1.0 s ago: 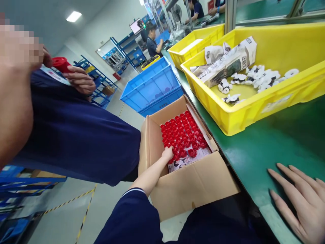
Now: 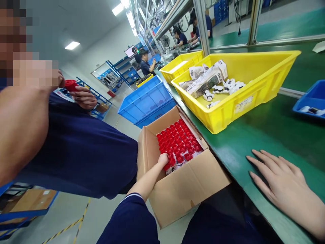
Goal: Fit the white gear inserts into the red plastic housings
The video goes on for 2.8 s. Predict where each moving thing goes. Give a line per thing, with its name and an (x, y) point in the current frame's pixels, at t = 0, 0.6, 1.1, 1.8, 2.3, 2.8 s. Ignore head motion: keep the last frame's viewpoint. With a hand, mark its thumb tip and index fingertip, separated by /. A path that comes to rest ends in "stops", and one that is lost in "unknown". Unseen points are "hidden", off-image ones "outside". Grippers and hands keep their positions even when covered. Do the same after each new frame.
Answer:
first bunch of red housings: (170, 163) (201, 150) (296, 157) (311, 162) (314, 170) outside
left hand: (171, 153)/(169, 152) (200, 151)/(200, 144) (307, 167)/(291, 146) (314, 184)/(310, 156) (282, 172)/(287, 152) (321, 212)/(324, 152)
right hand: (253, 174)/(248, 159) (251, 187)/(262, 156) (275, 173)/(292, 140) (289, 176)/(292, 155) (309, 188)/(297, 165) outside

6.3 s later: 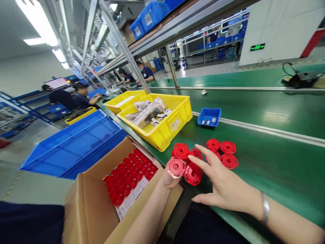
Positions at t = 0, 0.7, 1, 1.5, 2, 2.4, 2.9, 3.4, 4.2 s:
first bunch of red housings: (222, 153) (222, 153) (222, 153) (222, 153) (222, 153) (222, 153) (222, 153) (231, 154) (243, 155)
second bunch of red housings: (185, 163) (180, 162) (180, 160) (185, 155) (186, 154) (188, 153) (192, 153) (208, 151) (226, 158)
left hand: (179, 163)/(183, 157) (180, 157)/(184, 153) (178, 155)/(182, 151) (186, 160)/(182, 150) (185, 157)/(183, 148) (187, 161)/(184, 155) (192, 170)/(181, 144) (206, 172)/(202, 141) (223, 176)/(221, 149)
right hand: (195, 194)/(191, 156) (182, 180)/(168, 161) (184, 175)/(169, 161) (189, 166)/(175, 153) (190, 164)/(177, 153) (193, 162)/(182, 154) (197, 155)/(189, 139) (212, 165)/(209, 143) (234, 174)/(230, 150)

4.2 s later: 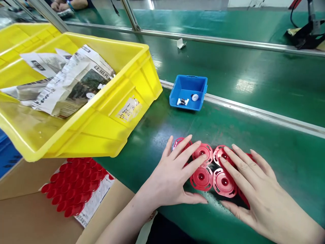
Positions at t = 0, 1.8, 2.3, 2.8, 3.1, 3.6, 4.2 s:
second bunch of red housings: (212, 168) (187, 174) stops
third bunch of red housings: hidden hidden (68, 187) (110, 218) (127, 216) (121, 180) (132, 170)

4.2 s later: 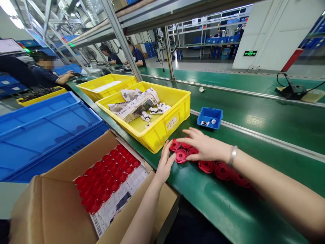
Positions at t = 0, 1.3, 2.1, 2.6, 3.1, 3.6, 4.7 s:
first bunch of red housings: (234, 175) (244, 170) (241, 167) stops
second bunch of red housings: (206, 163) (223, 155) (216, 151) stops
third bunch of red housings: (182, 151) (217, 173) (211, 165) stops
white gear insert: hidden hidden hidden (246, 134) (257, 188) (261, 181) (262, 161)
white gear insert: hidden hidden hidden (246, 148) (256, 196) (251, 193) (269, 229)
white gear insert: hidden hidden hidden hidden (255, 215) hidden outside
right hand: (189, 160)/(178, 141) (242, 177)/(237, 159) (270, 155)/(257, 159) (282, 160)/(276, 153) (280, 204)/(268, 197) (278, 185)/(259, 175) (262, 164)/(256, 157)

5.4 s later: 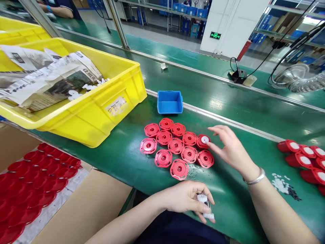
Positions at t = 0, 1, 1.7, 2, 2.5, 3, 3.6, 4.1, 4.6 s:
red plastic housing: (204, 142) (204, 142) (204, 142) (203, 141) (228, 139) hidden hidden hidden hidden
red plastic housing: (205, 159) (205, 159) (205, 159) (205, 158) (227, 143) (278, 153) (278, 154) (277, 155) (270, 154)
white gear insert: (203, 199) (215, 156) (204, 158) (205, 157) (250, 155) (285, 153) (284, 153) (283, 154) (277, 153)
white gear insert: (208, 215) (201, 192) (200, 193) (205, 195) (205, 196) (206, 195) (207, 193) stops
left hand: (215, 214)/(213, 205) (216, 204)/(208, 197) (215, 205)/(210, 199) (218, 210)/(215, 205) (216, 207)/(212, 203) (218, 206)/(212, 201) (217, 203)/(213, 199) unknown
right hand: (210, 142)/(208, 131) (212, 159)/(207, 154) (211, 167)/(209, 151) (201, 162)/(203, 139) (232, 150)/(230, 137) (271, 152)/(285, 142) (275, 153)/(285, 148) (275, 152)/(289, 146) (267, 153)/(284, 143)

